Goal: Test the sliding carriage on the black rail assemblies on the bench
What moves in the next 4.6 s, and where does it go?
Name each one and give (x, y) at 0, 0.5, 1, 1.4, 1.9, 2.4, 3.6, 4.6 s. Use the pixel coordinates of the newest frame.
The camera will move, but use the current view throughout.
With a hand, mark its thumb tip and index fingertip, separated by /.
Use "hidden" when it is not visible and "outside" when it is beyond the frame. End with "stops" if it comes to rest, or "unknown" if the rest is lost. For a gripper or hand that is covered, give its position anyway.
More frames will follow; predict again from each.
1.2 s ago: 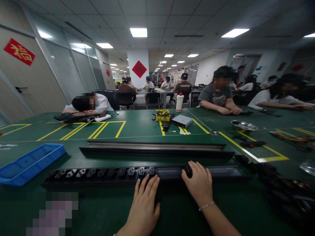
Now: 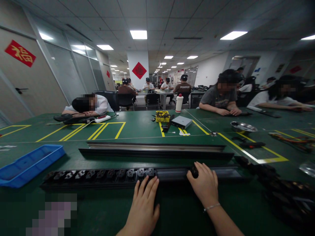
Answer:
black plastic socket carriage: (195, 172) (197, 172) (198, 172) (200, 172) (202, 172) (203, 172) (208, 171) (213, 170)
right hand: (190, 171)/(194, 164) (193, 171)/(197, 164) (193, 172)/(197, 164) (195, 171)/(198, 164) (197, 171)/(202, 164) (198, 171)/(201, 164) (204, 170)/(209, 164) (209, 170)/(214, 163)

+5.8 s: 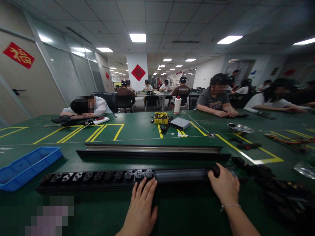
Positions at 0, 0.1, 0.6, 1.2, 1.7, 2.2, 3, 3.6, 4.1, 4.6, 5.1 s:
black plastic socket carriage: (216, 171) (217, 171) (219, 171) (223, 172) (226, 172) (228, 173) (235, 172) (239, 172) (243, 172) (245, 172) (247, 172)
right hand: (212, 170)/(216, 164) (213, 170)/(217, 164) (214, 170)/(221, 164) (217, 170)/(222, 165) (220, 170)/(226, 165) (220, 170)/(231, 168) (227, 169)/(237, 168) (231, 169)/(240, 169) (236, 168)/(245, 169) (238, 167)/(245, 170) (239, 166)/(246, 169)

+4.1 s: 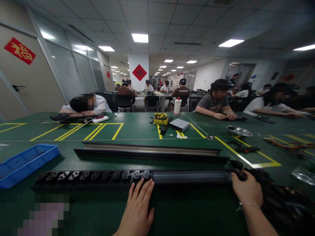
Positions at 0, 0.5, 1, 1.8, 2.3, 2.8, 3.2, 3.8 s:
black plastic socket carriage: (241, 175) (243, 175) (244, 175) (242, 174) (253, 176) (257, 177) hidden hidden
left hand: (144, 205)/(154, 182) (143, 205)/(155, 183) (144, 204)/(154, 182) (143, 203)/(154, 183) (144, 204)/(155, 183) (143, 203)/(154, 183) (144, 204)/(155, 184) (142, 201)/(146, 182)
right hand: (234, 171)/(243, 172) (236, 170)/(242, 173) (237, 170)/(244, 173) (238, 170)/(243, 172) (248, 173)/(252, 175) (255, 179)/(261, 174) (214, 173)/(212, 162) (147, 179)/(146, 171)

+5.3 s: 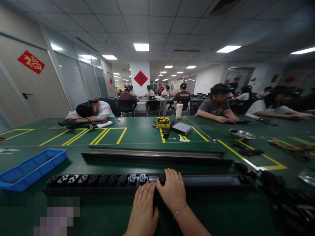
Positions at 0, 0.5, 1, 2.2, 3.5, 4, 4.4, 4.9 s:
black plastic socket carriage: (162, 178) (163, 178) (166, 178) (170, 179) (174, 178) (178, 179) (179, 179) (181, 179)
right hand: (160, 179)/(165, 171) (162, 179)/(166, 169) (165, 179)/(168, 171) (169, 179)/(171, 171) (172, 179)/(175, 170) (175, 180)/(178, 170) (176, 179)/(181, 170) (179, 180)/(183, 170)

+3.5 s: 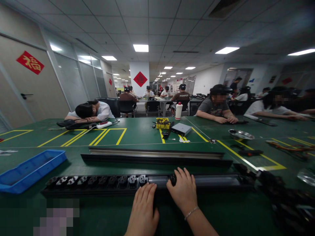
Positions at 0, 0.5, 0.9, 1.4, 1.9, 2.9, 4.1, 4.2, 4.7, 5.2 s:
black plastic socket carriage: (174, 179) (178, 179) (179, 179) (181, 180) (181, 179) (184, 179) (186, 178) (186, 178) stops
right hand: (172, 180)/(175, 171) (175, 180)/(178, 171) (176, 180)/(181, 170) (179, 180)/(183, 171) (179, 180)/(184, 171) (182, 180)/(187, 171) (183, 180)/(190, 171) (183, 180)/(190, 171) (186, 180)/(190, 171) (186, 180)/(192, 171)

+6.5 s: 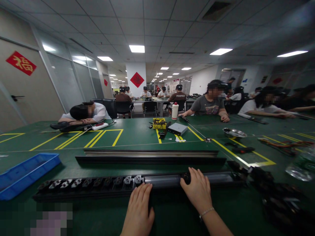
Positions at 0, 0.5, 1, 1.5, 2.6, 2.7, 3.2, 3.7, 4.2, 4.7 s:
black plastic socket carriage: (187, 177) (189, 177) (191, 177) (191, 177) (198, 176) (199, 176) (202, 176) (205, 176) (207, 175) (211, 175)
right hand: (184, 179)/(190, 169) (187, 178)/(191, 169) (187, 178)/(193, 170) (187, 178)/(194, 169) (195, 177)/(198, 168) (196, 177)/(198, 168) (199, 177)/(200, 167) (202, 176)/(203, 168) (204, 175)/(205, 168) (207, 175)/(209, 167)

